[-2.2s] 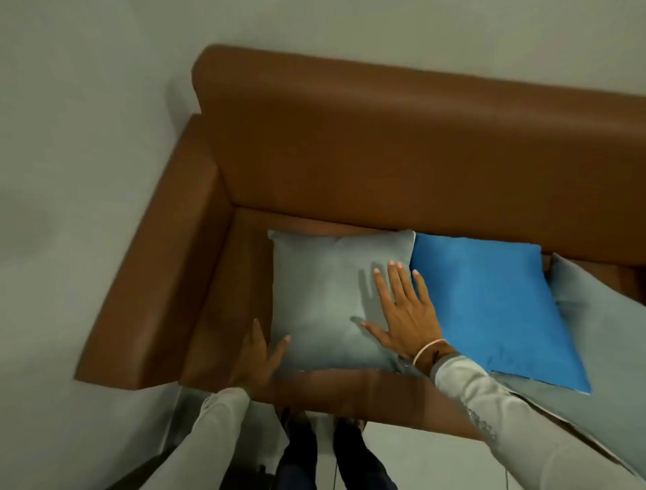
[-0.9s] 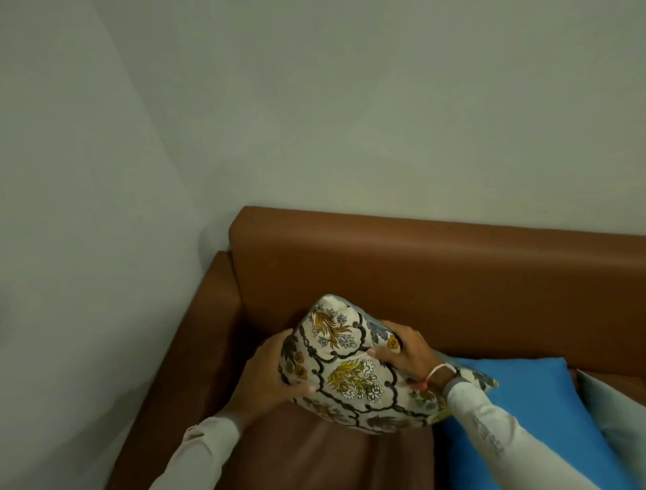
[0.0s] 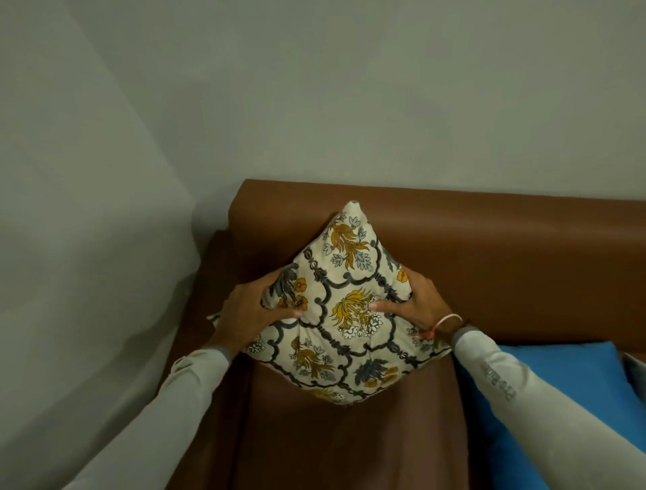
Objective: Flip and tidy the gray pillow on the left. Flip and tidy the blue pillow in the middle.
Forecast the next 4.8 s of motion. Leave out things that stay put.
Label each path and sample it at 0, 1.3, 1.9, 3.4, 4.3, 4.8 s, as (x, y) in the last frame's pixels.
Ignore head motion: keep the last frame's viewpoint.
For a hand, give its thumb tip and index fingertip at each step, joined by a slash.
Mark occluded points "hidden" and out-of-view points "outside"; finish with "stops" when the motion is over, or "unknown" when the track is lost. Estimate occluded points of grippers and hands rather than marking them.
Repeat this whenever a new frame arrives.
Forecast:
gray-backed floral pillow: (341, 313) (314, 316) stops
blue fan-patterned pillow: (565, 399) (565, 399) (589, 444) (570, 332) (576, 336) (576, 336)
left hand: (306, 313)/(290, 264) (574, 448)/(542, 372) outside/(544, 482) (564, 332)/(527, 275) outside outside
right hand: (369, 307)/(376, 269) (638, 440)/(636, 367) outside/(618, 489) (633, 306)/(620, 282) outside outside

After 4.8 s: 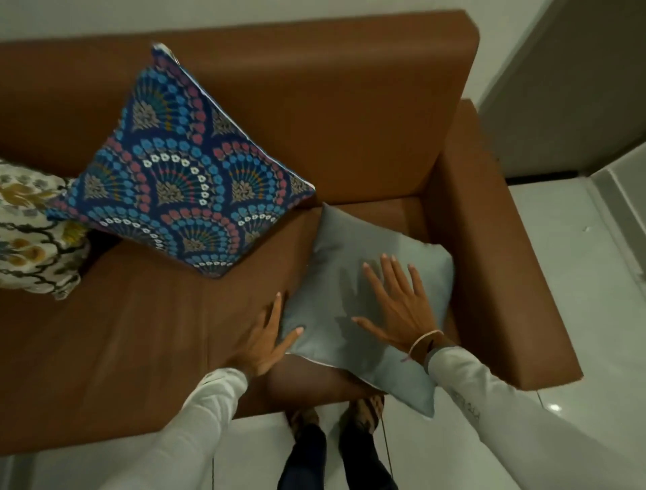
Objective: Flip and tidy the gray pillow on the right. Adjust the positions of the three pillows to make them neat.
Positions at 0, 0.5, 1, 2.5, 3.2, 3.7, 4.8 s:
blue fan-patterned pillow: (182, 177) (182, 177) (182, 177) (182, 177) (179, 175) (160, 170) (147, 178)
gray-backed floral pillow: (368, 298) (398, 297) (413, 245) (387, 145) (356, 125) (356, 125) (384, 141)
left hand: (299, 328)/(275, 290) (343, 308)/(324, 270) (364, 221)/(345, 148) (302, 144)/(275, 121) (152, 209)/(105, 123) (128, 196)/(90, 125) (244, 198)/(256, 169)
right hand: (354, 317)/(370, 267) (350, 350)/(366, 303) (443, 216)/(456, 183) (361, 95)/(392, 35) (245, 191)/(253, 137) (210, 173)/(223, 135) (324, 200)/(324, 153)

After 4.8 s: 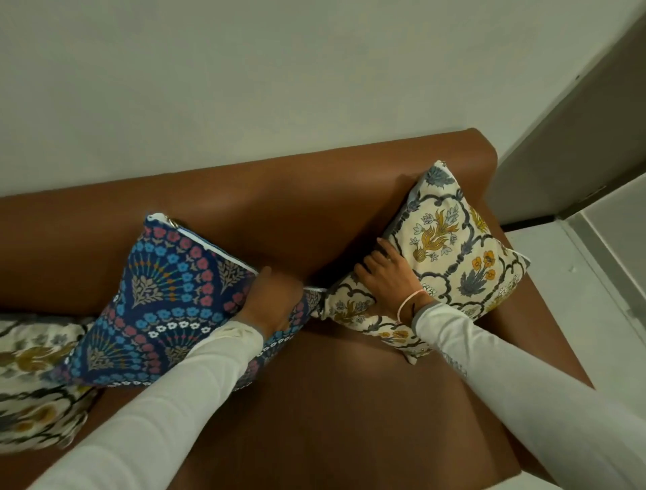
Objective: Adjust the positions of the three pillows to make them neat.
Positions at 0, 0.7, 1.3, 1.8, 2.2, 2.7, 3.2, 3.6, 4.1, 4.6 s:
gray-backed floral pillow: (35, 384) (35, 384) (35, 384) (35, 384) (35, 384) (35, 384) (35, 384) (35, 384) (35, 384) outside
blue fan-patterned pillow: (177, 313) (184, 310) (181, 314) (181, 314) (181, 314) (181, 314) (204, 315) (201, 320) (183, 323) (145, 329)
gray-backed floral pillow: (434, 268) (433, 265) (404, 275) (382, 275) (376, 268) (381, 271) (433, 262) stops
left hand: (282, 321)/(290, 285) (288, 330)/(303, 289) (396, 294)/(373, 231) (400, 294)/(380, 222) (399, 279)/(380, 220) (366, 295)/(344, 216) (165, 351)/(125, 267) (163, 355)/(136, 288) (148, 367)/(93, 298) outside
right hand: (366, 314)/(360, 263) (358, 310)/(358, 266) (470, 263)/(501, 212) (478, 296)/(481, 234) (468, 277)/(474, 229) (461, 283)/(487, 211) (240, 329)/(238, 255) (230, 333)/(243, 274) (200, 335)/(231, 244) outside

